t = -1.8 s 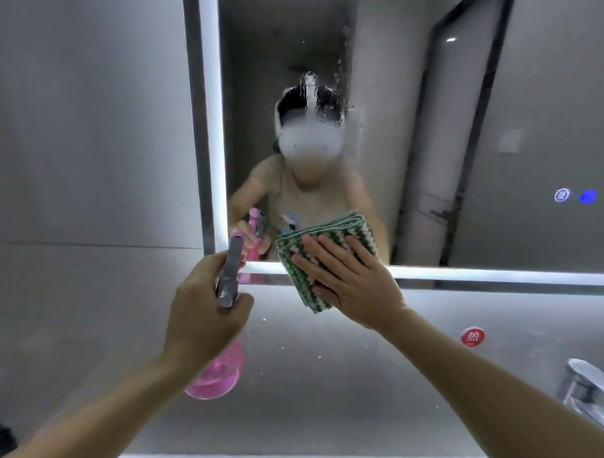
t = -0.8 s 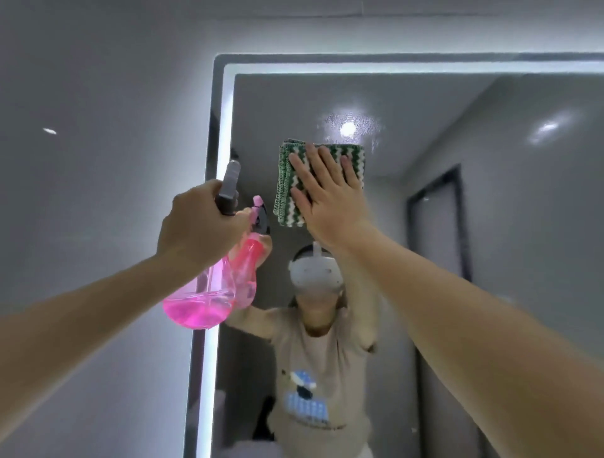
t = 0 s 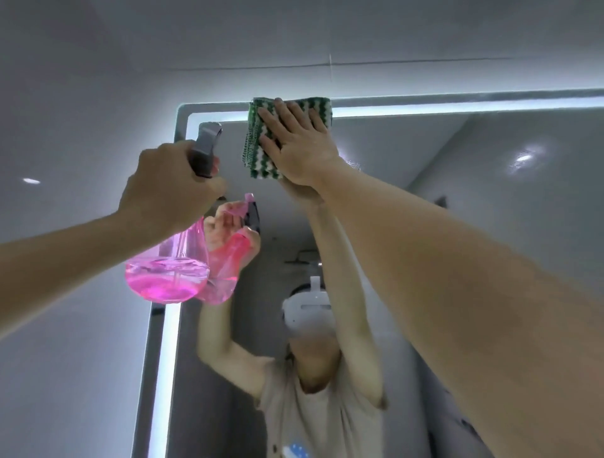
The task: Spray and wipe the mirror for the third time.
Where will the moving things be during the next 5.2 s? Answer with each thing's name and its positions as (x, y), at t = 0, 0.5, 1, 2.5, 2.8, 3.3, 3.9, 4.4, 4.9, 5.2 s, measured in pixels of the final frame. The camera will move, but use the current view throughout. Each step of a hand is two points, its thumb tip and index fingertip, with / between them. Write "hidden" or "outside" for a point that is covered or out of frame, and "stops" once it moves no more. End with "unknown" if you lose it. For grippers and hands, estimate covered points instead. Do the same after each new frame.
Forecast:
pink spray bottle: (179, 244) (271, 244) (282, 444) outside outside outside outside outside outside outside
green and white zigzag rag: (287, 136) (358, 141) (370, 300) outside outside outside outside outside outside outside
left hand: (220, 177)/(221, 170) (304, 181)/(301, 190) (330, 344)/(323, 333) outside outside outside outside outside outside outside
right hand: (265, 134)/(265, 103) (336, 137)/(338, 107) (343, 313)/(336, 270) outside outside outside outside outside outside outside

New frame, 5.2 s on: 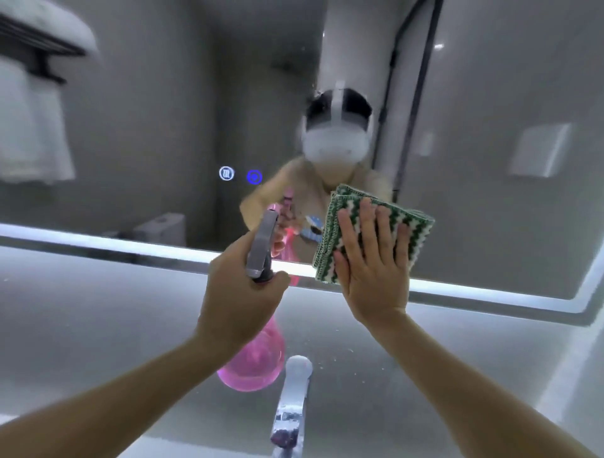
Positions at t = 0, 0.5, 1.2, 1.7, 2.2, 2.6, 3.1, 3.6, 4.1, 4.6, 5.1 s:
pink spray bottle: (257, 332) (41, 316) outside (110, 239) (147, 271) (142, 291) (130, 278) (106, 215) (21, 148) outside outside
green and white zigzag rag: (371, 237) (202, 223) (146, 113) (248, 95) (318, 134) (312, 174) (326, 172) (284, 84) (181, 37) outside outside
left hand: (282, 274)/(262, 280) (94, 252)/(90, 237) (15, 117)/outside (148, 177)/(125, 175) (184, 210)/(153, 213) (181, 229)/(154, 234) (174, 221)/(150, 219) (140, 142)/(158, 123) (68, 88)/(49, 71) outside outside
right hand: (341, 244)/(349, 207) (175, 230)/(171, 195) (119, 117)/(109, 72) (218, 105)/(216, 58) (286, 143)/(292, 98) (280, 181)/(295, 143) (298, 181)/(309, 138) (252, 92)/(262, 42) (150, 42)/outside outside outside

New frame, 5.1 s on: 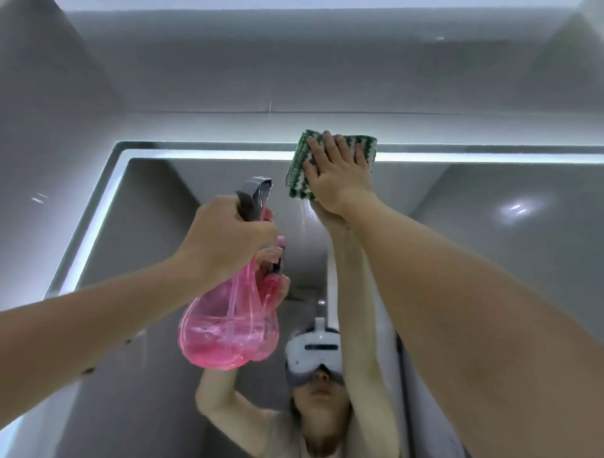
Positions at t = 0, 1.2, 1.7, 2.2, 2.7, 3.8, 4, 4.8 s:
pink spray bottle: (232, 297) outside outside (343, 342) (357, 242) outside outside hidden
green and white zigzag rag: (331, 166) outside (472, 373) (408, 207) (402, 168) outside outside outside
left hand: (281, 231)/(274, 229) outside outside (382, 262)/(377, 254) (394, 186)/(392, 180) outside outside unknown
right hand: (307, 160)/(313, 135) outside (445, 381)/(433, 331) (384, 203)/(387, 170) (386, 161)/(389, 134) outside/(528, 444) outside outside

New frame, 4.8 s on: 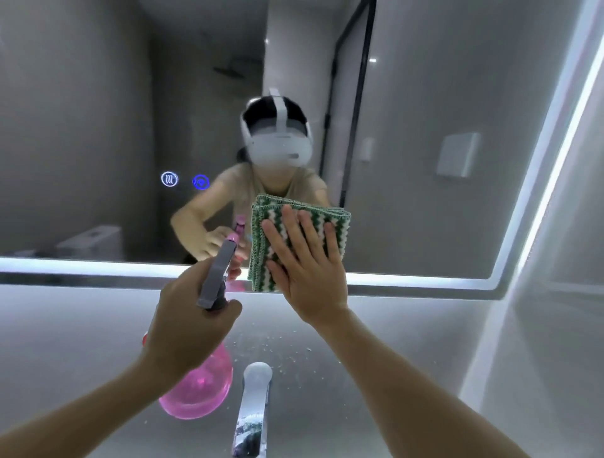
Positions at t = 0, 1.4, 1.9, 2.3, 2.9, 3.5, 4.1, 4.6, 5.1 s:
pink spray bottle: (204, 359) outside outside outside outside (397, 96) (375, 368) (421, 384) (446, 297)
green and white zigzag rag: (299, 245) outside outside outside outside (468, 46) (420, 261) (447, 272) (485, 167)
left hand: (230, 303)/(225, 292) outside outside outside outside (443, 19)/outside (378, 307)/(393, 310) (418, 324)/(441, 331) (458, 237)/(476, 229)
right hand: (271, 253)/(269, 217) outside outside outside outside (440, 51)/(445, 7) (393, 264)/(396, 233) (426, 274)/(427, 245) (461, 171)/(471, 135)

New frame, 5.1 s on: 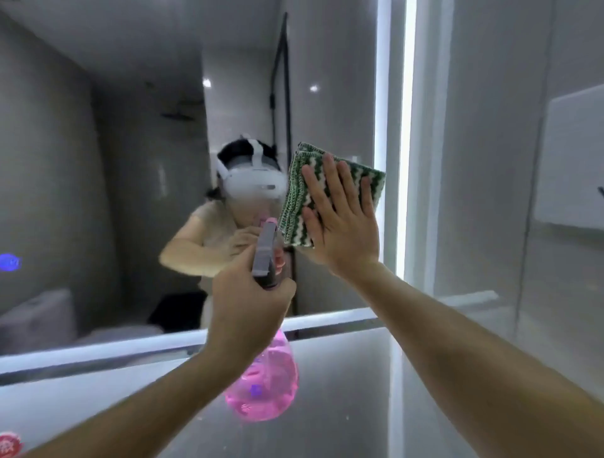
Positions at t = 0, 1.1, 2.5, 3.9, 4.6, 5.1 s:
pink spray bottle: (265, 351) outside (300, 137) outside outside hidden
green and white zigzag rag: (331, 196) outside (368, 42) (367, 334) (305, 429) outside
left hand: (288, 278)/(289, 271) outside (321, 80)/(327, 41) (308, 417)/(312, 392) outside unknown
right hand: (308, 204)/(312, 168) outside (354, 47)/(362, 8) (381, 362)/(356, 320) outside/(303, 385) outside

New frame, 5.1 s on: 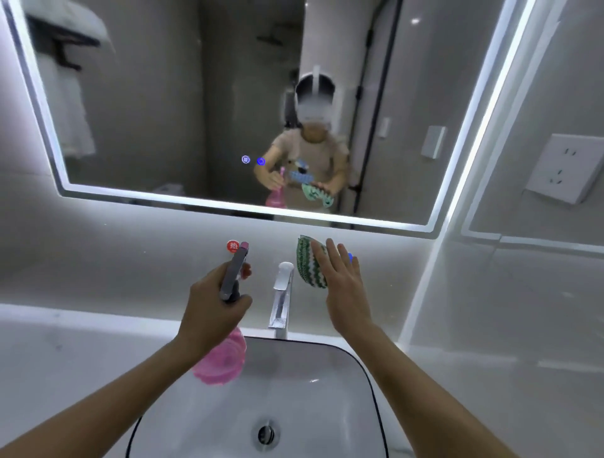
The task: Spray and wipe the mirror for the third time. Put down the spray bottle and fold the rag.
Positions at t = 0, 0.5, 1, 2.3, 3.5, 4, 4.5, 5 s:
pink spray bottle: (225, 335) outside outside outside stops
green and white zigzag rag: (314, 262) (70, 356) (47, 414) outside outside outside outside outside
left hand: (241, 298)/(248, 279) outside outside outside outside/(28, 450) outside/(8, 440) outside outside
right hand: (346, 289)/(320, 240) (116, 378)/(85, 318) (82, 424)/(62, 378) outside outside (14, 444)/(15, 448) outside outside

